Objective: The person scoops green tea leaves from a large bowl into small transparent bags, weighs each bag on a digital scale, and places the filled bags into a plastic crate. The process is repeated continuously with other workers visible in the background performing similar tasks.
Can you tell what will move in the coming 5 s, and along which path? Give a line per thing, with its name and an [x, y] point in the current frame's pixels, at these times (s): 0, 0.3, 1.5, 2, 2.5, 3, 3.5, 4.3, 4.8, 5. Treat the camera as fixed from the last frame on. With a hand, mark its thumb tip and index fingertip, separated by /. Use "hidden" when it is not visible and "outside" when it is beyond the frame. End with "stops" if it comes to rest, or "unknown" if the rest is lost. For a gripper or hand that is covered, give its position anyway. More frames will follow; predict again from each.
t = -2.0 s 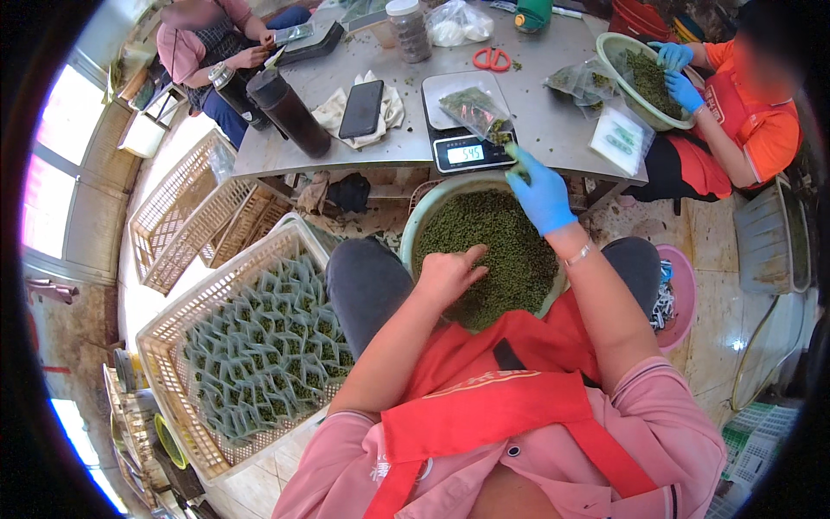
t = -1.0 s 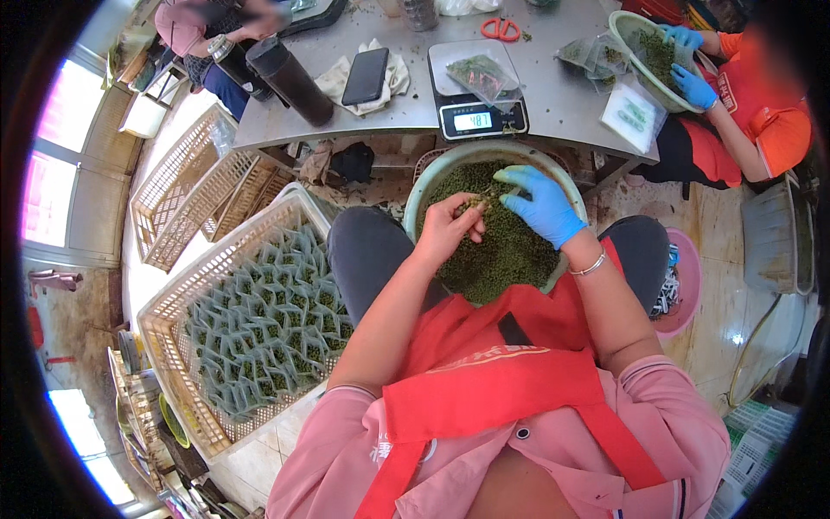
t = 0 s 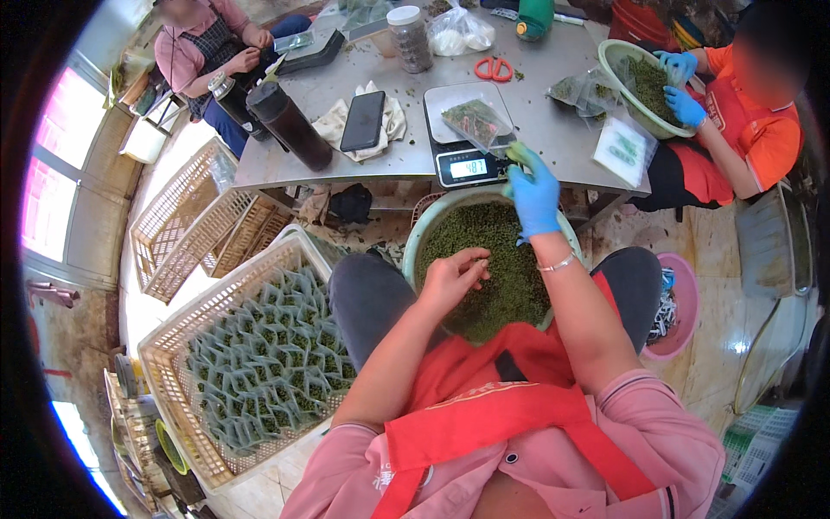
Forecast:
small clear bag of green leaves: [476, 122] [476, 122] [475, 120] [420, 170] [425, 170] [403, 173] [334, 213] [207, 386] hidden hidden
small clear bag of green leaves: [571, 92] [571, 92] [571, 92] [571, 92] [571, 92] [566, 95] [466, 121] [475, 123] stops
pinch of green leaves: [514, 154] [505, 174] hidden hidden hidden hidden hidden hidden hidden hidden
left hand: [482, 264]/[486, 255] [485, 264]/[487, 252] [414, 188]/[411, 181] [427, 190]/[416, 174] [420, 197]/[415, 170] [407, 181]/[383, 170] [316, 214]/[328, 204] [207, 382]/[195, 379] [267, 291]/[259, 276] [438, 265]/[438, 238]
right hand: [507, 168]/[511, 144] [498, 184]/[506, 174] [492, 156]/[489, 137] [430, 190]/[418, 176] [430, 195]/[431, 192] [556, 95]/[555, 89] [477, 154]/[472, 128] [486, 246]/[477, 233] [476, 279]/[476, 271] [488, 253]/[485, 247]

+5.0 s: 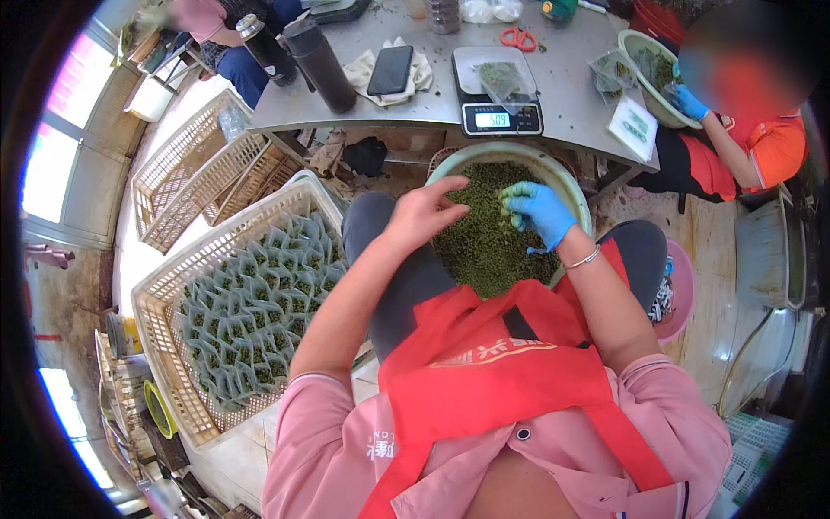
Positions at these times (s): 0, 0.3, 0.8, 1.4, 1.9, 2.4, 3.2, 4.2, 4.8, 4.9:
small clear bag of green leaves: [501, 83] [501, 83] [501, 83] [501, 83] [501, 83] [501, 83] [448, 118] [426, 120] [148, 302] [146, 312]
small clear bag of green leaves: hidden hidden hidden hidden hidden [606, 66] [606, 66] [562, 53] [499, 79] [499, 79]
left hand: [458, 210]/[459, 183] [511, 224]/[511, 225] [491, 210]/[492, 211] [485, 206]/[484, 206] [491, 218]/[486, 212] [436, 130]/[434, 126] [448, 148]/[431, 119] [415, 124]/[406, 122] [154, 300]/[148, 303] [160, 309]/[152, 310]
right hand: [505, 205]/[501, 199] [518, 191]/[514, 184] [522, 126]/[516, 118] [497, 211]/[494, 208] [529, 128]/[520, 120] [512, 133]/[513, 110] [452, 138]/[447, 132] [570, 59]/[573, 46] [527, 170]/[520, 148] [516, 179]/[508, 156]

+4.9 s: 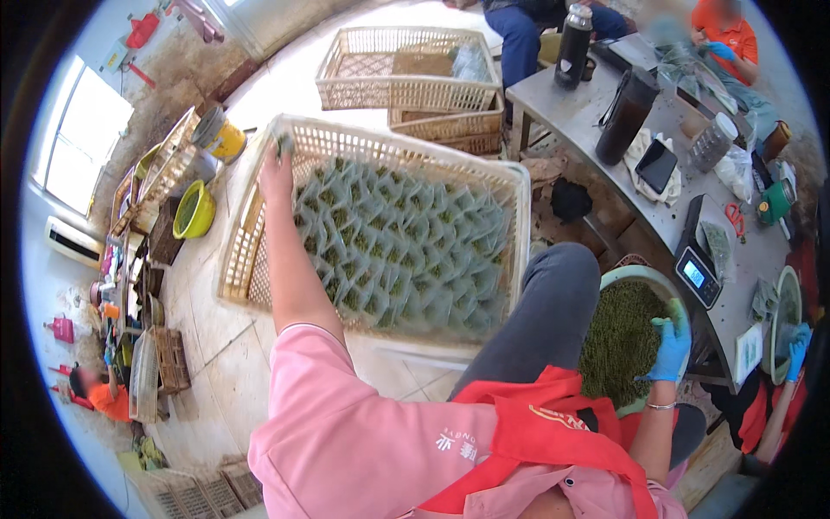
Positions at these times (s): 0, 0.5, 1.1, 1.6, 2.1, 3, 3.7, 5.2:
pinch of green leaves: hidden hidden hidden hidden hidden [671, 348] [713, 292] hidden
left hand: [295, 150]/[284, 143] [352, 150]/[335, 136] [628, 352]/[643, 333] [633, 343]/[646, 324] [646, 327]/[658, 305] [649, 317]/[646, 318] [648, 307]/[647, 305] [646, 329]/[637, 333]
right hand: [668, 325]/[676, 303] [623, 335]/[637, 323] [637, 344]/[637, 341] [698, 300]/[708, 278] [682, 311]/[682, 307] [676, 350]/[673, 340] [710, 316]/[710, 307] [689, 317]/[695, 304]

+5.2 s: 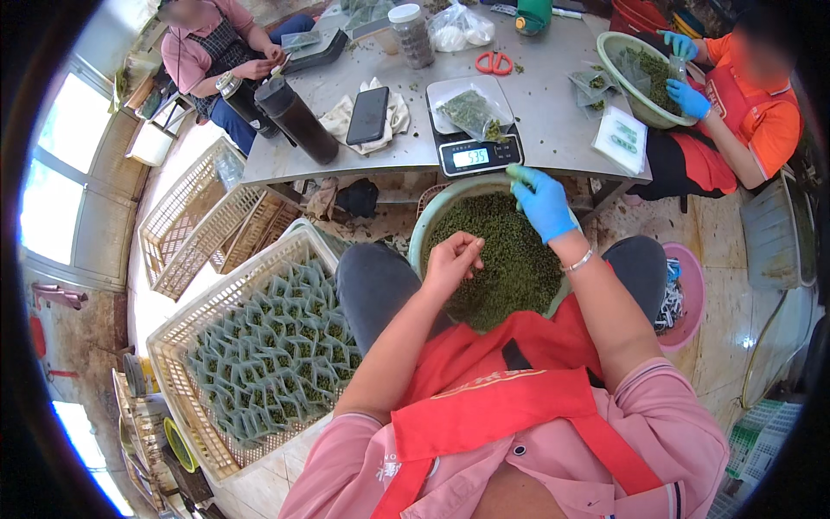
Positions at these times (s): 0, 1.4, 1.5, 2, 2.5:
small clear bag of green leaves: [471, 113] [471, 113] [471, 113] [473, 114] [422, 157]
left hand: [480, 241]/[479, 250] [482, 244]/[482, 244] [480, 244]/[481, 243] [412, 174]/[414, 174] [424, 185]/[407, 164]
right hand: [512, 189]/[508, 173] [501, 178]/[505, 162] [490, 186]/[494, 172] [492, 146]/[484, 126] [429, 178]/[422, 166]

